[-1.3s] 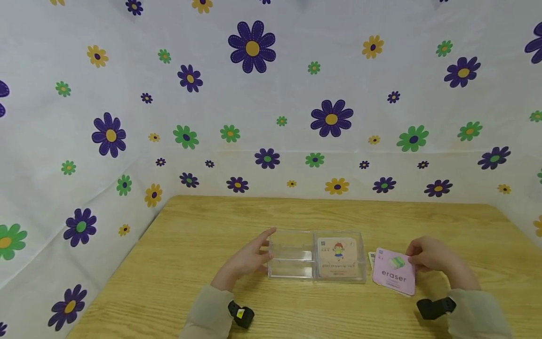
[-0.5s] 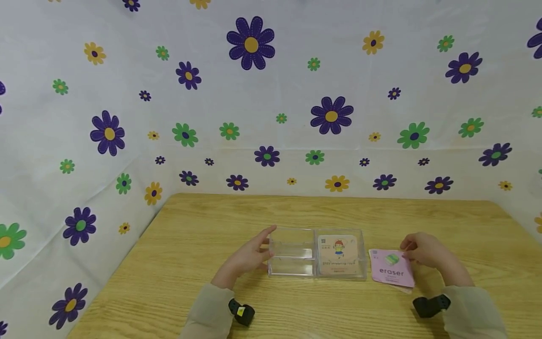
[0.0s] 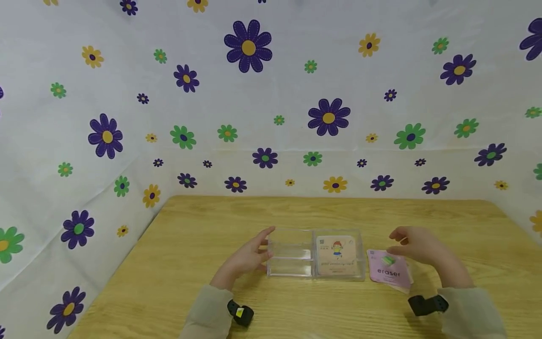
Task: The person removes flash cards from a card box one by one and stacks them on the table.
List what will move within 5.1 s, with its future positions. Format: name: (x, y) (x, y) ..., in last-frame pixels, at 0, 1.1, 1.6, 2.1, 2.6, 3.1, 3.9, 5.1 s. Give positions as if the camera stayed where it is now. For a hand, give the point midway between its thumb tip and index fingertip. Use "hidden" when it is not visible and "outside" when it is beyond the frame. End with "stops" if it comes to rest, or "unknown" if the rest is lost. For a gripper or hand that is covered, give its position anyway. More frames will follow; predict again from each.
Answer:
right hand: (373, 242) (373, 265) (374, 264) (362, 266) (363, 266) (348, 230) (331, 236) (336, 231)

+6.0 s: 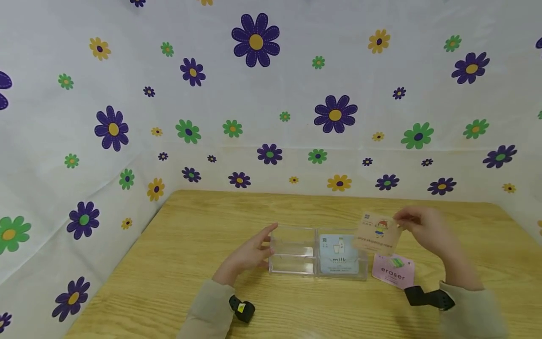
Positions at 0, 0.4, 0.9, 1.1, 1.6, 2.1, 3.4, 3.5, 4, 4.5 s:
peach skipping rope flash card: (378, 234) (397, 245) (396, 261) (396, 263) (394, 265) (394, 266) (395, 269) stops
right hand: (380, 218) (396, 227) (392, 242) (393, 245) (391, 249) (393, 251) (379, 248) (368, 252) (360, 263) (362, 263)

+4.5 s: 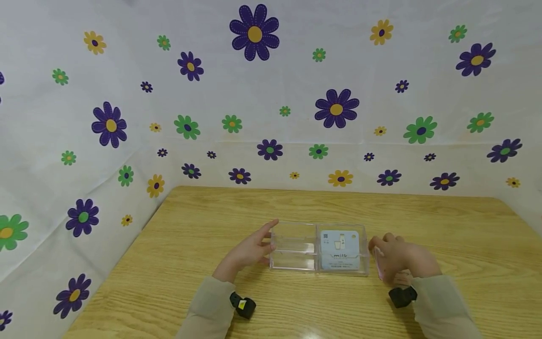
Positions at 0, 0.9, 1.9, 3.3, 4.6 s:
right hand: (363, 259) (364, 258) (367, 255) (363, 237) (337, 233)

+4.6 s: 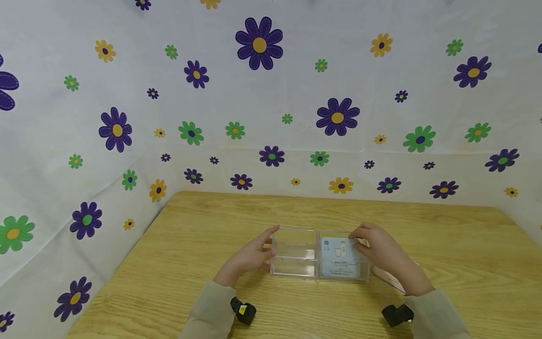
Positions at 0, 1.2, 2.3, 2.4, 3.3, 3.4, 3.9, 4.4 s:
light blue milk flash card: (341, 256) (346, 251) (379, 235) (385, 236) (400, 263) stops
right hand: (338, 239) (346, 232) (384, 223) (388, 224) (398, 249) stops

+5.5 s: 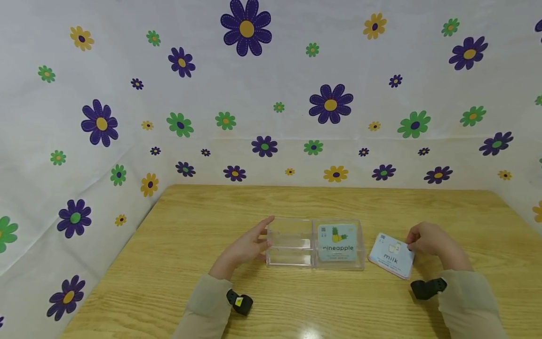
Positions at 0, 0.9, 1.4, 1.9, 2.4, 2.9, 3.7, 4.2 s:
teal pineapple flash card: (337, 243) (337, 243) (337, 243) (337, 243) (337, 243) (338, 246) (343, 236) (348, 230)
right hand: (392, 243) (392, 243) (388, 231) (360, 219) (337, 226) (336, 229) (344, 222) (354, 215)

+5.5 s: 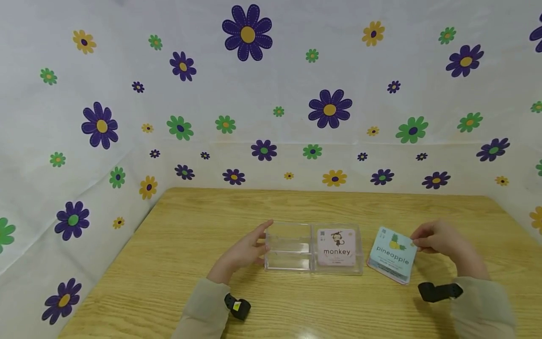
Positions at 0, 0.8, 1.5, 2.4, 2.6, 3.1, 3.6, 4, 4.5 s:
teal pineapple flash card: (393, 252) (391, 259) (391, 260) (386, 267) stops
right hand: (396, 238) (393, 246) (392, 247) (342, 225) (336, 228) (333, 232) (335, 233) (337, 231) (340, 226)

